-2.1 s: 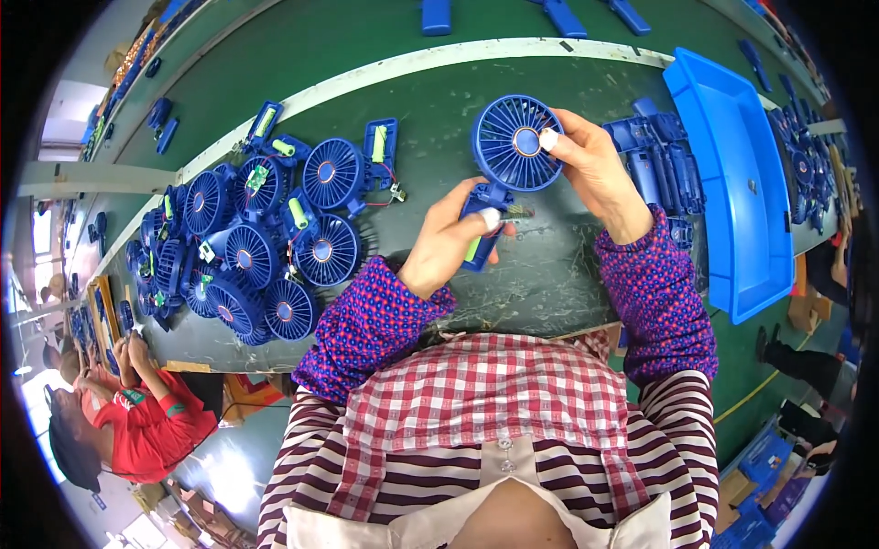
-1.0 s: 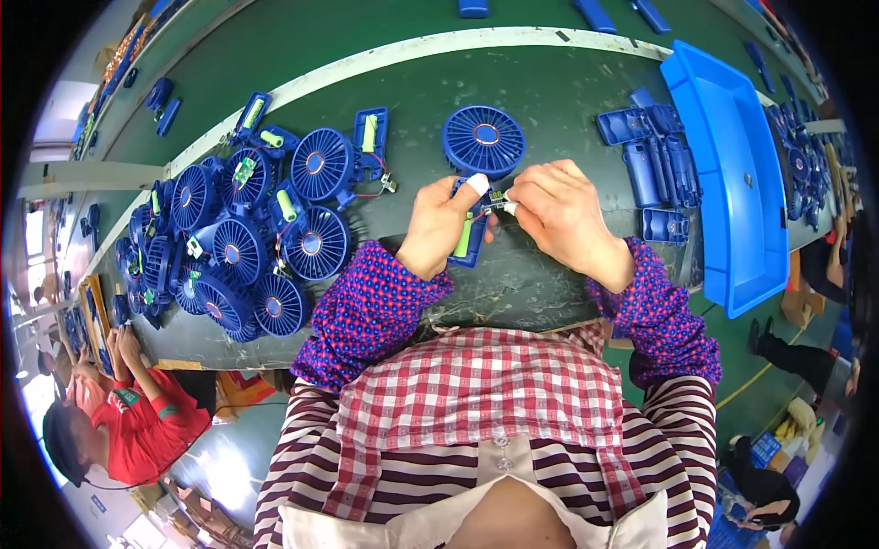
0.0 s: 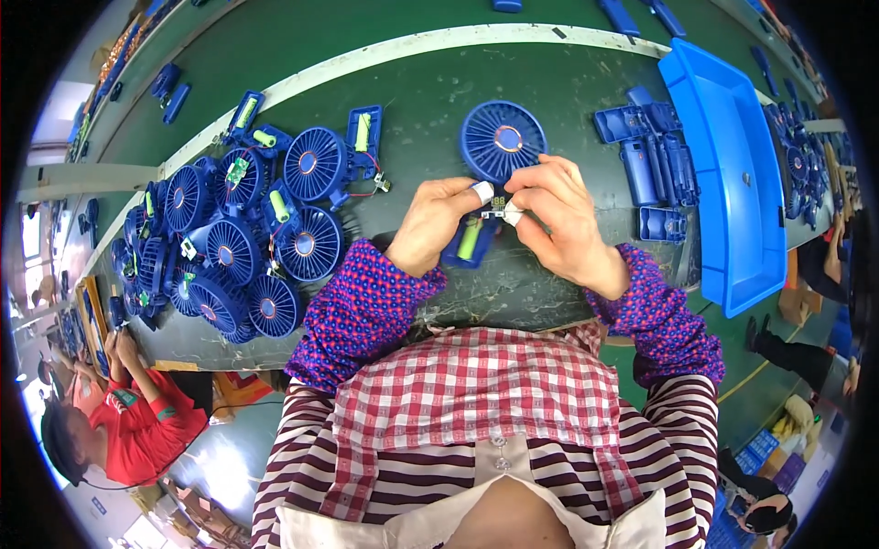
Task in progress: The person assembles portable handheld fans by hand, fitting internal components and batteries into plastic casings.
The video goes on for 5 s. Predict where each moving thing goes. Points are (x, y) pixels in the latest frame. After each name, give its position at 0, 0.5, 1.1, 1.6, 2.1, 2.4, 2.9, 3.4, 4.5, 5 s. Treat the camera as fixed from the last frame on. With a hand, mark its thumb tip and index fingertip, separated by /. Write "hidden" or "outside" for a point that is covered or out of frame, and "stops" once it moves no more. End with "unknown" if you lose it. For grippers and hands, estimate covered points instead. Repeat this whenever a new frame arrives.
round blue fan head: (503, 141) (466, 124) (475, 140) (477, 142) (476, 142) (476, 144) (475, 146) (476, 148) (473, 146) (455, 128)
blue fan handle casing with green battery: (472, 233) (485, 225) (489, 232) (489, 234) (488, 235) (490, 239) (483, 241) (488, 240) (491, 238) (486, 218)
left hand: (484, 193)/(497, 200) (472, 171)/(490, 176) (466, 174)/(489, 185) (465, 174)/(489, 183) (466, 177)/(484, 188) (465, 181)/(487, 191) (481, 207)/(492, 205) (486, 209)/(496, 207) (470, 184)/(492, 196) (477, 190)/(487, 184)
right hand: (520, 219)/(517, 211) (512, 215)/(511, 211) (516, 194)/(512, 186) (517, 195)/(509, 185) (517, 199)/(507, 186) (517, 209)/(505, 194) (509, 213)/(501, 204) (508, 219)/(504, 208) (508, 210)/(504, 202) (515, 208)/(506, 171)

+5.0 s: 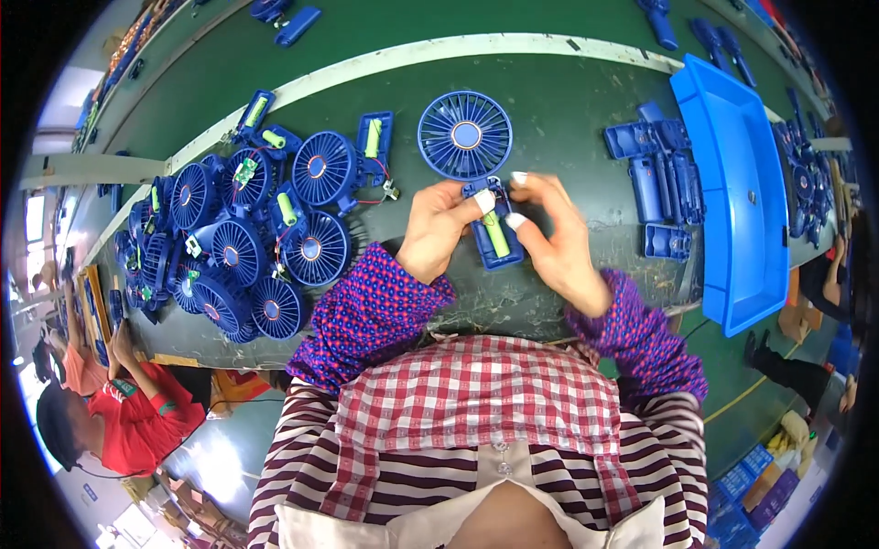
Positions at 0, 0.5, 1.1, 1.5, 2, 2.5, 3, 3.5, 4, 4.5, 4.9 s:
round blue fan head: (464, 135) (430, 121) (428, 121) (436, 113) (464, 116) (485, 144) (469, 150) (470, 160) (457, 163) stops
blue fan handle casing with green battery: (493, 226) (493, 194) (498, 187) (500, 191) (494, 201) (502, 232) (497, 238) (507, 246) (510, 246) (495, 236) (493, 236)
blue plastic handle cover: (630, 140) (630, 140) (630, 140) (630, 140) (630, 140) (597, 162) (561, 187) (562, 195) (548, 233) (506, 235) (506, 232)
left hand: (485, 198)/(495, 192) (475, 170)/(486, 162) (477, 163)/(484, 154) (479, 165)/(488, 156) (480, 177)/(491, 162) (493, 198)/(503, 196) (488, 203)/(497, 200) (496, 212)/(504, 210) (496, 201)/(508, 207) (475, 177)/(510, 195) (483, 178)/(510, 197)
right hand: (522, 217)/(515, 180) (508, 230)/(525, 185) (530, 187)/(538, 176) (511, 191)/(518, 147) (502, 193)/(511, 161) (627, 153)/(602, 115) (582, 196)/(590, 169) (569, 227)/(583, 183) (556, 257)/(572, 203) (518, 263)/(529, 207) (516, 257)/(527, 203)

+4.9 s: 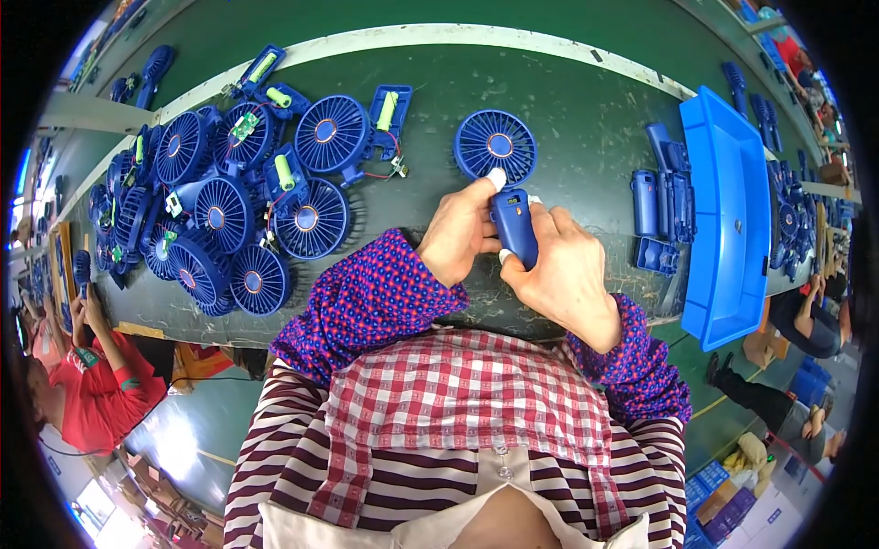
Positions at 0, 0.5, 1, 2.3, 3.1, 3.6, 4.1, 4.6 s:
round blue fan head: (496, 148) (497, 146) (540, 127) outside outside stops
blue plastic handle cover: (515, 228) (522, 232) (536, 232) (529, 23) outside stops
round blue fan head: outside outside outside outside outside outside outside (612, 30)
blue fan handle casing with green battery: outside outside outside outside outside (596, 12) (585, 36) (558, 49)
left hand: (498, 171)/(519, 194) (513, 189)/(520, 201) (509, 187)/(527, 188) (502, 166)/(505, 149) (515, 177)/(518, 160) (513, 177)/(517, 162) (516, 174)/(521, 158) (550, 82)/(560, 57)
right hand: (519, 255)/(538, 202) (506, 270)/(545, 216) (502, 239)/(505, 227) (506, 48)/(522, 25) outside (590, 20)/(616, 1) (617, 18)/(621, 7) (629, 88)/(627, 77)

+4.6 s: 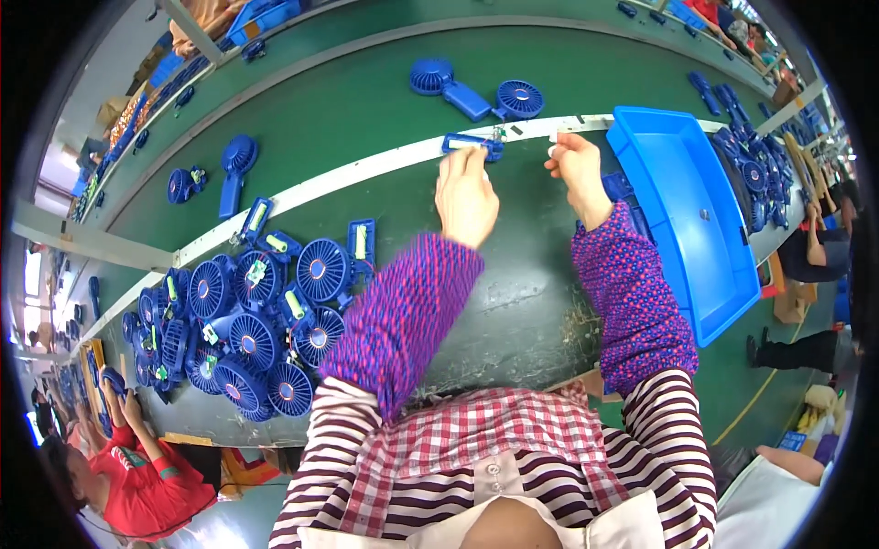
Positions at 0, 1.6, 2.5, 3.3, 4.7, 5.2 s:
round blue fan head: (519, 99) (527, 236) (441, 224) (490, 256) (455, 249) (454, 251)
blue fan handle casing with green battery: (472, 147) (452, 318) (442, 311) (460, 333) (457, 334) (451, 336)
left hand: (478, 176)/(478, 151) (473, 292)/(475, 279) (445, 254)/(457, 272) (479, 303)/(487, 305) (450, 281)/(469, 288) (450, 280)/(469, 289)
right hand: (550, 146)/(547, 136) (544, 236)/(537, 198) (506, 284)/(499, 262) (512, 312)/(510, 306) (487, 293)/(484, 286) (489, 293)/(482, 287)

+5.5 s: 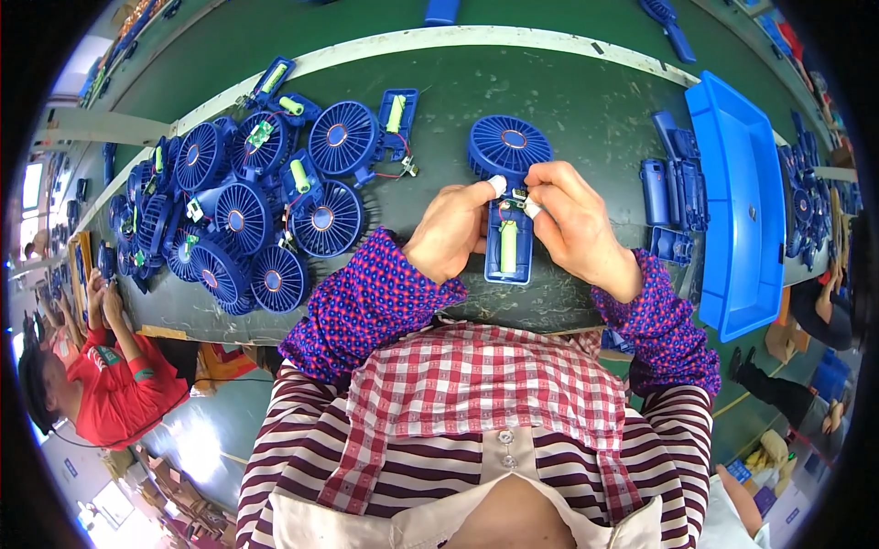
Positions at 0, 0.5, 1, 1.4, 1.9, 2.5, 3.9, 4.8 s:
round blue fan head: (510, 148) (509, 150) (507, 148) (505, 144) (507, 148) (456, 112) (481, 139) (492, 135)
blue fan handle casing with green battery: (510, 242) (506, 245) (506, 244) (505, 239) (510, 243) (506, 168) (503, 225) (518, 223)
blue plastic handle cover: (683, 144) (683, 144) (683, 144) (683, 144) (683, 144) (683, 144) (659, 130) (553, 171)
left hand: (497, 177)/(514, 196) (500, 189)/(513, 203) (503, 207)/(514, 212) (502, 202)/(513, 204) (508, 200)/(519, 206) (498, 158)/(501, 149) (492, 196)/(504, 190) (510, 188)/(519, 186)
right hand: (543, 209)/(536, 196) (538, 220)/(528, 207) (526, 226)/(527, 215) (526, 212)/(529, 208) (531, 213)/(526, 205) (502, 189)/(519, 171) (667, 140)/(678, 136) (552, 200)/(576, 143)

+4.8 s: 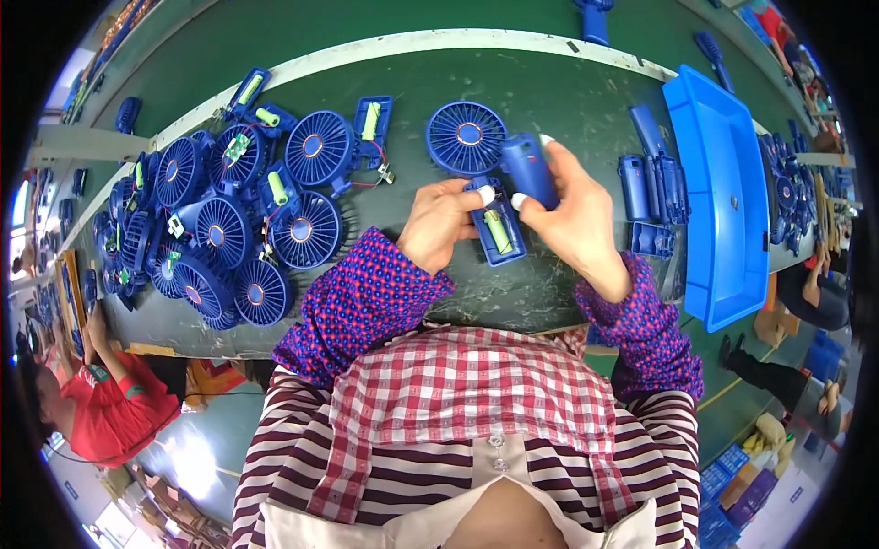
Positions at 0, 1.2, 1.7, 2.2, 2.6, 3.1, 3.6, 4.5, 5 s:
round blue fan head: (467, 139) (469, 136) (464, 131) (458, 121) (469, 139) (468, 137) (469, 138) (477, 126) (459, 131)
blue fan handle casing with green battery: (496, 225) (478, 217) hidden hidden hidden hidden hidden hidden hidden
blue plastic handle cover: (529, 172) (492, 215) (496, 216) (497, 207) (493, 213) (490, 211) (494, 217) (501, 219) (497, 212)
left hand: (486, 191)/(496, 189) (488, 177)/(499, 188) (486, 176)/(491, 181) (485, 167)/(495, 172) (487, 174)/(499, 184) (465, 153)/(497, 174) (494, 178)/(500, 187) (491, 177)/(503, 182) (482, 168)/(493, 178)
right hand: (529, 201)/(551, 142) (492, 224)/(510, 187) (496, 228)/(517, 205) (480, 240)/(511, 199) (488, 237)/(516, 184) (490, 232)/(516, 183) (489, 237)/(518, 187) (497, 234)/(492, 233) (486, 254)/(526, 201)

